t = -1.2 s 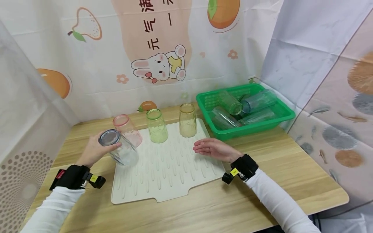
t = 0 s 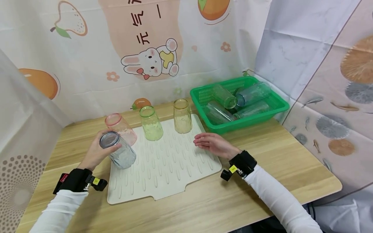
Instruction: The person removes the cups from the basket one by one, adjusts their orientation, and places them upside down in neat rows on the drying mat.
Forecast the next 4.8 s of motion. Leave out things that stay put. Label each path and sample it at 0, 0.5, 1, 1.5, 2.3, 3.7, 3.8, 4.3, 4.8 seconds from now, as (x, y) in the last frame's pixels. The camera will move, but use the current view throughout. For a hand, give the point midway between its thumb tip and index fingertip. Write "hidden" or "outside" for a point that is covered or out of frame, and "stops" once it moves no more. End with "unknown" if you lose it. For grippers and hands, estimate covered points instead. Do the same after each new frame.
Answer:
blue transparent cup: (253, 95) (253, 95) (253, 95) (253, 95) (253, 95) (241, 95) (240, 90) (224, 75) (194, 79)
left hand: (116, 138) (111, 134) (112, 131) (113, 133) (115, 138) (115, 139) (115, 138) (115, 138) (119, 137)
right hand: (201, 139) (202, 135) (214, 106) (233, 93) (246, 100) (248, 95) (246, 92) (229, 80) (199, 83)

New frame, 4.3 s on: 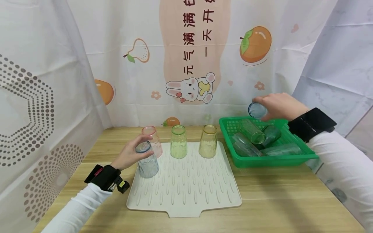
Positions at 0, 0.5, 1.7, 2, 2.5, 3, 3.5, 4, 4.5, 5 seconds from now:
blue transparent cup: (262, 110) (238, 110) (186, 143) (180, 152) (178, 157) stops
right hand: (262, 113) (235, 112) (185, 140) (180, 147) (179, 151) (180, 150) (182, 146) (201, 125) (242, 103) (260, 114)

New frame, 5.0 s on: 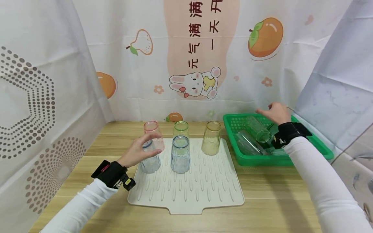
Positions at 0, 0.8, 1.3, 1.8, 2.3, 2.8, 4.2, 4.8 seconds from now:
green transparent cup: (258, 130) (258, 130) (256, 128) (260, 126) (257, 117) (236, 118) (196, 131) (175, 117)
left hand: (163, 145) (162, 145) (161, 145) (162, 144) (162, 144) (167, 140) (184, 131) (160, 123)
right hand: (267, 112) (260, 128) (260, 131) (269, 130) (262, 117) (242, 119) (204, 128) (220, 113)

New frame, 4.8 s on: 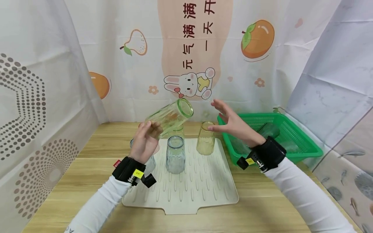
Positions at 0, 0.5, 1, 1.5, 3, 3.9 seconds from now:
green transparent cup: (168, 118) (187, 123) (198, 128) (222, 129) (209, 153) (210, 155)
left hand: (154, 124) (171, 129) (185, 137) (183, 162) (170, 188) (170, 188)
right hand: (214, 113) (202, 118) (209, 116) (232, 117) (211, 143) (235, 116)

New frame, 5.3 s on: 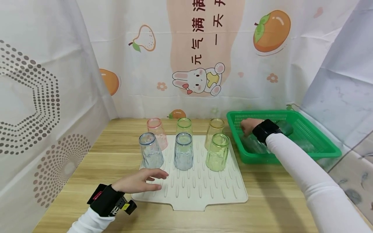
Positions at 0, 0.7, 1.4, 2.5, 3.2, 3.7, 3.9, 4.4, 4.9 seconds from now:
pink transparent cup: hidden (256, 141) (256, 141) (218, 134) (189, 160) (188, 161) (185, 158) (185, 164) (192, 169)
left hand: (168, 184) (170, 184) (172, 185) (183, 166) (196, 166) (193, 170) (187, 168) (178, 174) (184, 178)

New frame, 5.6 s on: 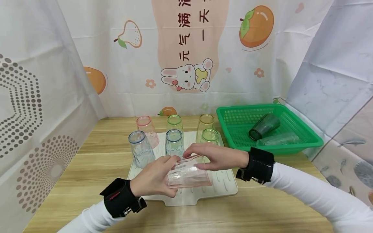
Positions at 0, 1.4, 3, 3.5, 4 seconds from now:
pink transparent cup: (188, 173) (179, 152) (144, 148) (141, 161) (137, 169)
left hand: (181, 178) (159, 149) (141, 141) (141, 158) (139, 165)
right hand: (192, 163) (193, 139) (202, 144) (205, 144) (208, 144)

